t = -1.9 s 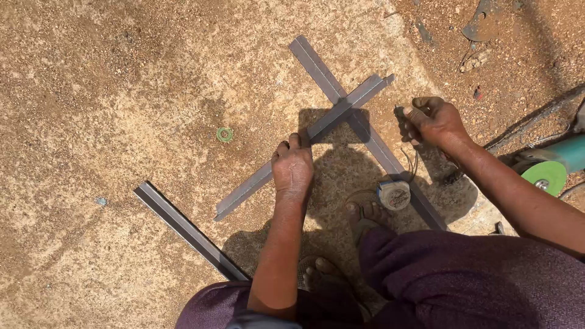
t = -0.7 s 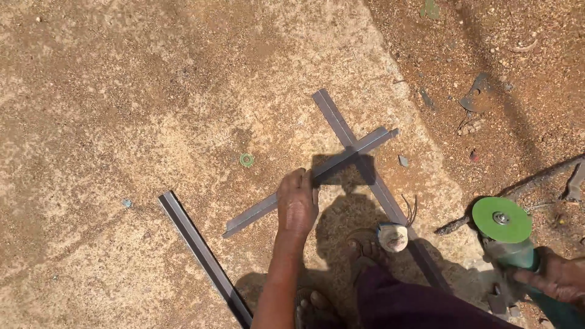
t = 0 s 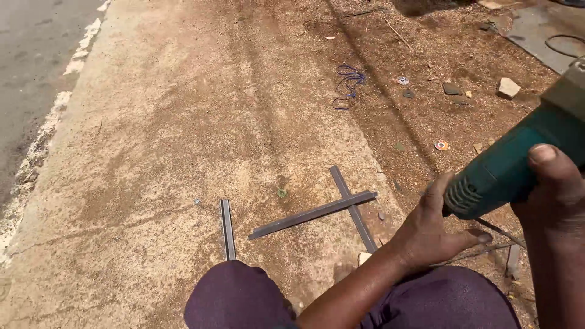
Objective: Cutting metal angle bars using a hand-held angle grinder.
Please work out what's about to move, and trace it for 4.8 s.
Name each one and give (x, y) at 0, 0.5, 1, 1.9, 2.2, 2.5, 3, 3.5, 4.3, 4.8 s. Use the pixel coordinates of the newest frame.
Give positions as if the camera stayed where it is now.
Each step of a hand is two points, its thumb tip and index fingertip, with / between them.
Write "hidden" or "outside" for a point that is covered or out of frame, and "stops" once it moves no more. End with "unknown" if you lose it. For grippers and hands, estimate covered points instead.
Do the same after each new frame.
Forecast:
teal angle grinder with green disc: (521, 155) (511, 235) (508, 200) (432, 209) stops
grey steel angle bar with notched ends: (314, 214) (314, 214) (314, 214) (328, 199) (330, 197) (329, 197) (327, 198) (327, 202) stops
left hand: (488, 241)/(449, 172) (483, 278)/(486, 227) (460, 260)/(448, 224) (319, 224)/(323, 214) (317, 221)/(321, 214) (313, 221)/(320, 213) (313, 223)/(320, 212) (315, 226)/(322, 215) stops
right hand: (532, 155)/(538, 135) (564, 191)/(547, 182) (526, 199)/(530, 184) (436, 230)/(446, 214) (433, 230)/(445, 216) (432, 230)/(446, 213) (431, 234)/(445, 215) (432, 237)/(445, 217) stops

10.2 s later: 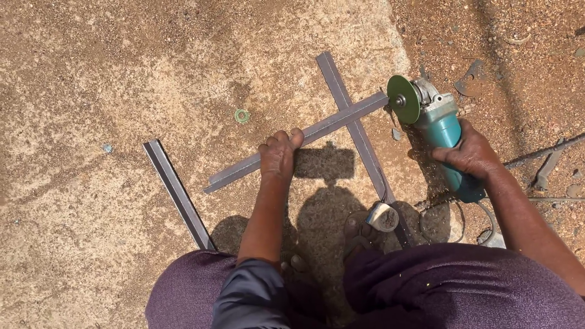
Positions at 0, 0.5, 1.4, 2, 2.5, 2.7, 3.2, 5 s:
grey steel angle bar with notched ends: (297, 140) (298, 137) (296, 130) (300, 140) (299, 135) (300, 137) (302, 134) (317, 153)
left hand: (280, 151)/(294, 130) (273, 151)/(295, 127) (277, 143)/(294, 120) (284, 159)/(298, 132) (284, 152)/(298, 127) (284, 152)/(298, 128) (284, 146)/(297, 125) (303, 166)/(310, 152)

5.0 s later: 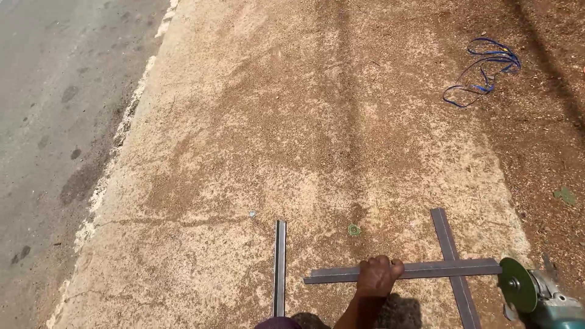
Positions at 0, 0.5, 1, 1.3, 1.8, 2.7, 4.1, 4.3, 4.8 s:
teal angle grinder with green disc: hidden hidden hidden (547, 309) (543, 305) (537, 288) (521, 300) (521, 300) (511, 292)
grey steel angle bar with notched ends: (402, 271) (406, 269) (392, 247) (392, 247) (392, 247) (392, 247) (391, 254) (389, 249) (345, 193)
left hand: (386, 275)/(397, 265) (425, 285)/(429, 268) outside outside outside outside (398, 259)/(395, 239) (396, 248)/(393, 236) (351, 190)/(345, 192)

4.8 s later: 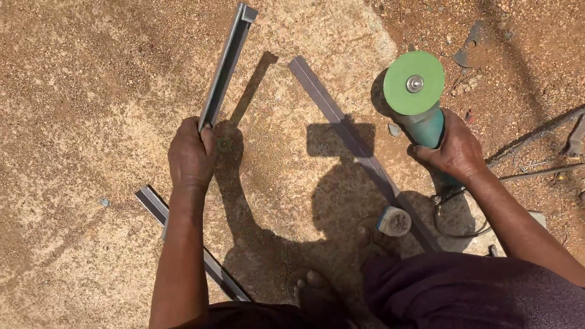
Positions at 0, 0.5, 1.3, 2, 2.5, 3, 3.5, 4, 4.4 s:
teal angle grinder with green disc: (423, 121) (409, 129) (422, 73) stops
grey steel angle bar with notched ends: (207, 123) (129, 122) (64, 136) (48, 287) outside (133, 271) (191, 210) (200, 197) (200, 202)
grey steel angle bar: outside outside outside outside outside (568, 202) stops
short angle iron offcut: hidden hidden (524, 263) (524, 263) (524, 263) (536, 237) (300, 130) (264, 128) (245, 131)
left hand: (205, 125)/(202, 128) (155, 135)/(148, 141) (103, 166)/(95, 169) outside outside (163, 271)/(145, 271) (197, 198)/(189, 203) (202, 190)/(199, 183) (200, 195)/(202, 190)
right hand: (412, 153)/(438, 110) (437, 207)/(455, 180) (575, 317)/outside (578, 294)/outside (530, 252)/(556, 242) (517, 237)/(536, 215) (315, 131)/(314, 119) (271, 140)/(273, 116) (246, 148)/(237, 110)

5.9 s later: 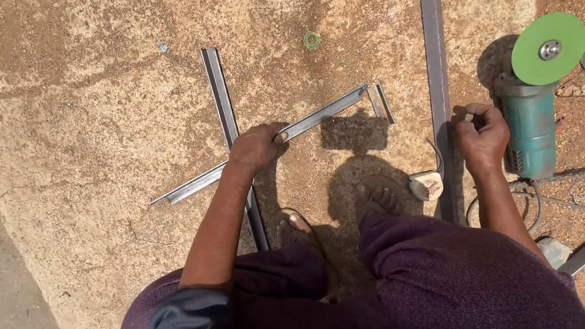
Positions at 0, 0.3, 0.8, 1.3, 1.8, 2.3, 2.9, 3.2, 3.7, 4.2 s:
grey steel angle bar with notched ends: (265, 143) (258, 130) (256, 146) (286, 138) (313, 130) (318, 130) stops
short angle iron offcut: (381, 103) (381, 103) (381, 103) (379, 105) (411, 95) (417, 91) stops
small grey marking chalk piece: (470, 117) (435, 131) (416, 146) (423, 134) (430, 121) (437, 109) (433, 111) (424, 111) (419, 106) (421, 105)
left hand: (286, 136)/(287, 125) (273, 118)/(275, 108) (260, 148)/(261, 126) (286, 139)/(288, 120) (313, 132)/(325, 117) (316, 130)/(328, 117) (320, 131)/(330, 117) (327, 131)/(330, 122) (325, 128)/(331, 125) (327, 131)/(329, 131)
right hand: (460, 120)/(463, 111) (440, 128)/(435, 122) (421, 150)/(418, 143) (387, 122)/(396, 119) (414, 113)/(423, 102) (432, 114)/(435, 100) (432, 112)/(438, 104) (421, 113)/(425, 105) (416, 109)/(421, 101) (418, 116)/(420, 112)

